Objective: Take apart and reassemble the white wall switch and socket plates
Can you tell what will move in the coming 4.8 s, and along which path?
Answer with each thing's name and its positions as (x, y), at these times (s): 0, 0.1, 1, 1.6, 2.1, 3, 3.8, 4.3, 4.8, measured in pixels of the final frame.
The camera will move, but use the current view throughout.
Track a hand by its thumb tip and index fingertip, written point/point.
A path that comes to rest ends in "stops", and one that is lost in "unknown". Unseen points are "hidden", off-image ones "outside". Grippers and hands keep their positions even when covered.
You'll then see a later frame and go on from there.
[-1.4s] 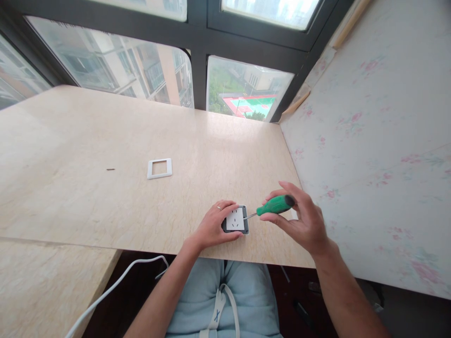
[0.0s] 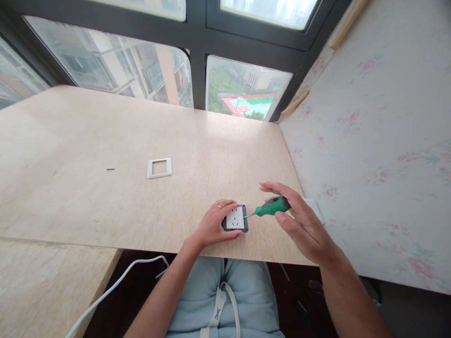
right hand: (276, 212)/(267, 185) (275, 213)/(268, 185) (275, 212)/(261, 185) (272, 214)/(259, 188) (273, 209)/(258, 187) (261, 208)/(261, 182) (275, 217)/(260, 192) (276, 212)/(262, 189) (263, 211)/(261, 189)

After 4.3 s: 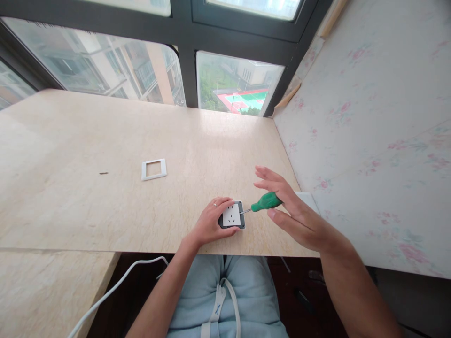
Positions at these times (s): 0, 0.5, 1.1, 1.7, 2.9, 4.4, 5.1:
green-handled screwdriver: (262, 204) (258, 200) (260, 197) (269, 171) (259, 192) (259, 192) (258, 189)
small metal screw: (104, 173) (104, 173) (104, 173) (104, 173) (104, 173) (105, 171) (215, 200)
right hand: (268, 207)/(253, 186) (255, 207)/(253, 185) (249, 203)/(262, 197) (272, 178)/(287, 172) (259, 199)/(263, 192) stops

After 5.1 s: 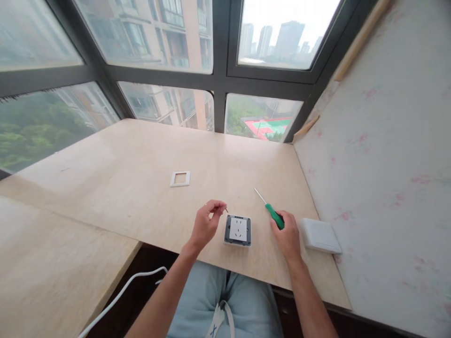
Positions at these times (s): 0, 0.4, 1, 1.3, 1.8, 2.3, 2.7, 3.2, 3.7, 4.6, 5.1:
green-handled screwdriver: (271, 210) (273, 212) (272, 211) (272, 212) (272, 211) (273, 211) (272, 211) (272, 211) (273, 212) (262, 217) (213, 205)
small metal screw: (227, 211) (229, 224) (232, 226) hidden hidden hidden (231, 229) (231, 230) (230, 226) stops
left hand: (227, 204)/(228, 204) (223, 222)/(229, 223) (225, 226)/(234, 226) (225, 227)/(235, 229) (227, 228)/(236, 231) (229, 228)/(235, 228) (227, 231)/(233, 227) (227, 234)/(233, 231) (224, 230)/(231, 222) (261, 220)/(265, 204) (220, 210)/(212, 190)
right hand: (275, 220)/(277, 215) (276, 221)/(277, 214) (276, 221)/(277, 215) (276, 221)/(277, 215) (276, 221)/(277, 214) (276, 221)/(277, 215) (276, 221)/(277, 215) (276, 221)/(277, 215) (276, 220)/(279, 213) (262, 231)/(279, 210) (245, 243)/(251, 221)

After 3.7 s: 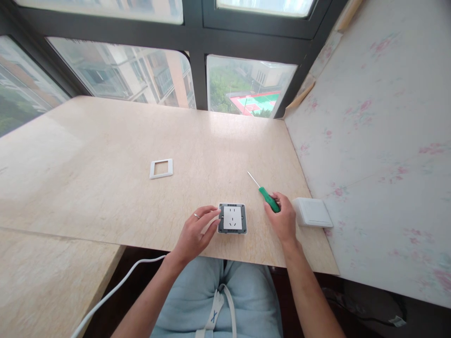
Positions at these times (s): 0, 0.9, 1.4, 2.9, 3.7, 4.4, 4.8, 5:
green-handled screwdriver: (265, 194) (259, 212) (197, 202) (209, 198) (225, 193) (227, 198) (229, 193) (223, 195)
left hand: (215, 221)/(222, 212) (257, 214)/(262, 196) (207, 207)/(193, 182) (216, 205)/(205, 180) (223, 189)/(228, 175) (227, 180)/(238, 179) (236, 180)/(236, 179) (224, 171)/(236, 177)
right hand: (269, 202)/(272, 194) (259, 227)/(280, 202) (239, 232)/(243, 208) (234, 235)/(233, 213) stops

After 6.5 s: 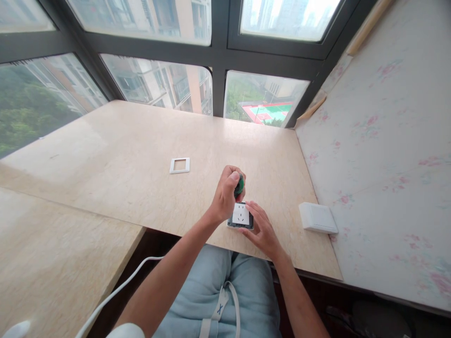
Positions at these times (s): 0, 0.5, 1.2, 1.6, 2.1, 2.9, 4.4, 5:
green-handled screwdriver: (239, 191) (236, 180) (236, 179) (236, 184) (237, 184) (239, 187) (237, 181) (236, 181)
left hand: (237, 171)/(241, 179) (244, 174)/(239, 174) (245, 178)/(241, 176) (237, 166)/(249, 179) (235, 169)/(247, 174) (236, 170)/(249, 181) (241, 179)/(241, 180) (240, 178)/(238, 180)

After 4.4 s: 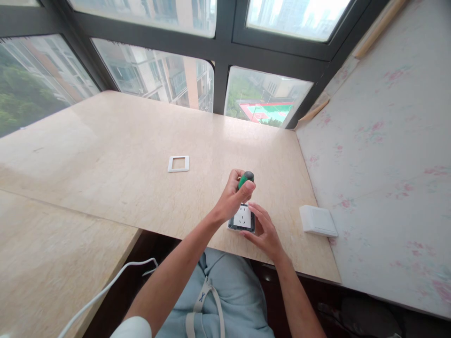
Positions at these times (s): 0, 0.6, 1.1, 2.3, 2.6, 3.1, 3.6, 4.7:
green-handled screwdriver: (244, 184) (242, 183) (243, 186) (246, 194) (244, 187) (243, 192) (242, 183) (226, 182)
left hand: (250, 182)/(247, 182) (249, 182)/(244, 182) (250, 181)/(250, 184) (248, 176)/(259, 192) (252, 184)/(249, 182) (244, 172)/(251, 191) (252, 181)/(248, 183) (230, 161)/(236, 178)

